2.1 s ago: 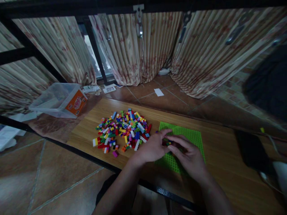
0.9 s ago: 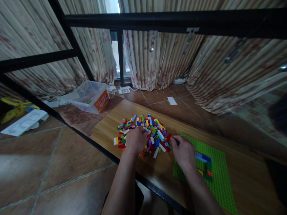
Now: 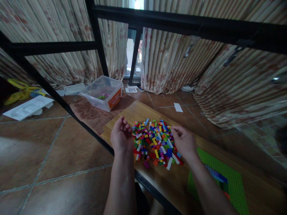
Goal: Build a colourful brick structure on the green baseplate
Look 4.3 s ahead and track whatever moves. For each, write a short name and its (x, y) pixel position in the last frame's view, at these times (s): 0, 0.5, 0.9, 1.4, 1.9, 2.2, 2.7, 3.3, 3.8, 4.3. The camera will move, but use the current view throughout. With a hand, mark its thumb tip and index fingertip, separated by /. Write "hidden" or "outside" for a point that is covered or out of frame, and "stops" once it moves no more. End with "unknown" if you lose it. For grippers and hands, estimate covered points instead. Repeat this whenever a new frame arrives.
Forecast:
long white brick: hidden hidden hidden hidden (251, 176) (286, 197) outside outside outside (286, 197)
left hand: (124, 118)/(124, 118) (115, 120)/(115, 121) (119, 119)/(119, 120) (123, 120)/(123, 119) (162, 124)/(162, 124) (211, 156)/(207, 154) (212, 166)/(214, 165) (222, 186)/(224, 179) (216, 185)/(222, 180) (212, 167)/(214, 162)
right hand: (173, 129)/(170, 129) (153, 122)/(151, 122) (149, 123)/(152, 125) (150, 118)/(151, 122) (218, 160)/(209, 161) (243, 183)/(227, 170) (253, 189)/(244, 184) (257, 187)/(250, 181) (256, 188)/(247, 181) (254, 189)/(245, 184)

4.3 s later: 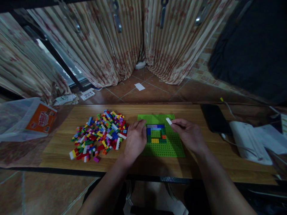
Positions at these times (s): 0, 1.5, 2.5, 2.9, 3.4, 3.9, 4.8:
long white brick: (169, 121) (156, 138) (157, 138) stops
left hand: (145, 128)/(148, 122) (151, 134)/(149, 126) (151, 135)/(150, 126) (151, 135)/(149, 125) (149, 129)/(149, 122) (168, 146)/(159, 128) (156, 134)/(150, 120)
right hand: (171, 124)/(170, 124) (160, 137)/(158, 140) (162, 135)/(166, 136) (161, 135)/(166, 137) (168, 126)/(167, 131) (162, 125)/(167, 130) (168, 121)/(169, 130)

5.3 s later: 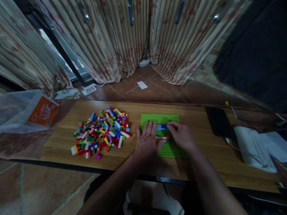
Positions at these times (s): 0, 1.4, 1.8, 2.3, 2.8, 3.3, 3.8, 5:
left hand: (163, 140)/(156, 124) (160, 137)/(154, 123) (156, 136)/(152, 123) (142, 128)/(145, 119) (142, 124)/(145, 117) (138, 121)/(141, 116) (139, 122)/(142, 117) (86, 147)/(90, 140)
right hand: (168, 125)/(166, 126) (166, 127)/(167, 127) (165, 127)/(167, 127) (169, 125)/(166, 125) (174, 123)/(170, 122) (173, 123)/(169, 122) (173, 123)/(169, 122) (168, 125)/(166, 126)

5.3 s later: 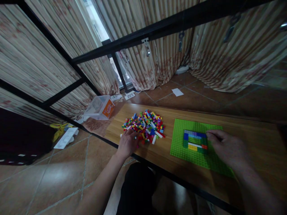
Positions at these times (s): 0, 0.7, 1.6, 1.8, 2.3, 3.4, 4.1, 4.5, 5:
red brick: hidden (151, 130) (198, 138) (198, 139) (198, 139) hidden (198, 139) stops
left hand: (137, 139)/(140, 136) (153, 133)/(154, 131) (198, 140)/(197, 140) (198, 140)/(198, 140) (196, 136)/(195, 138) (195, 136)/(195, 139) (176, 119)/(179, 123) (173, 119)/(176, 122) (166, 118)/(169, 119)
right hand: (208, 134)/(206, 135) (212, 131)/(207, 132) (214, 133)/(209, 133) (213, 134)/(208, 135) (211, 134)/(206, 135) (203, 138)/(204, 135) (209, 135)/(207, 135) stops

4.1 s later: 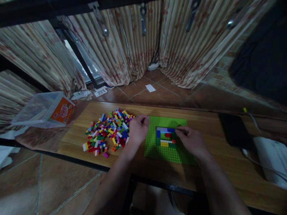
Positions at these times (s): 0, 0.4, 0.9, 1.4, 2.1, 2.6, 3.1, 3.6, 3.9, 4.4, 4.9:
dark blue brick: hidden hidden hidden hidden hidden hidden (128, 132) (162, 134) (164, 135) stops
left hand: (148, 118)/(150, 122) (145, 119)/(148, 122) (138, 118)/(141, 119) (120, 128)/(122, 128) (122, 137)/(125, 135) (123, 137)/(125, 136) (126, 135)/(127, 133) (162, 136)/(162, 134) (164, 138)/(165, 134) (168, 140)/(163, 134) (160, 134)/(163, 130)

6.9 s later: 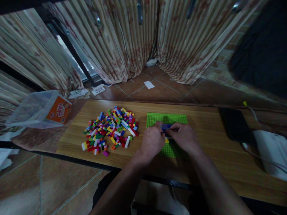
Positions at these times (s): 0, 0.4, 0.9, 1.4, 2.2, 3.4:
left hand: (162, 133)/(163, 125) (162, 133)/(165, 127) (136, 116)/(136, 112) (124, 128)/(130, 126) (131, 125)/(134, 127) (163, 130)/(166, 128)
right hand: (167, 129)/(169, 132) (167, 129)/(169, 132) (174, 122)/(174, 127) (170, 125)/(171, 128) (169, 125)/(170, 128) (164, 127)/(164, 126)

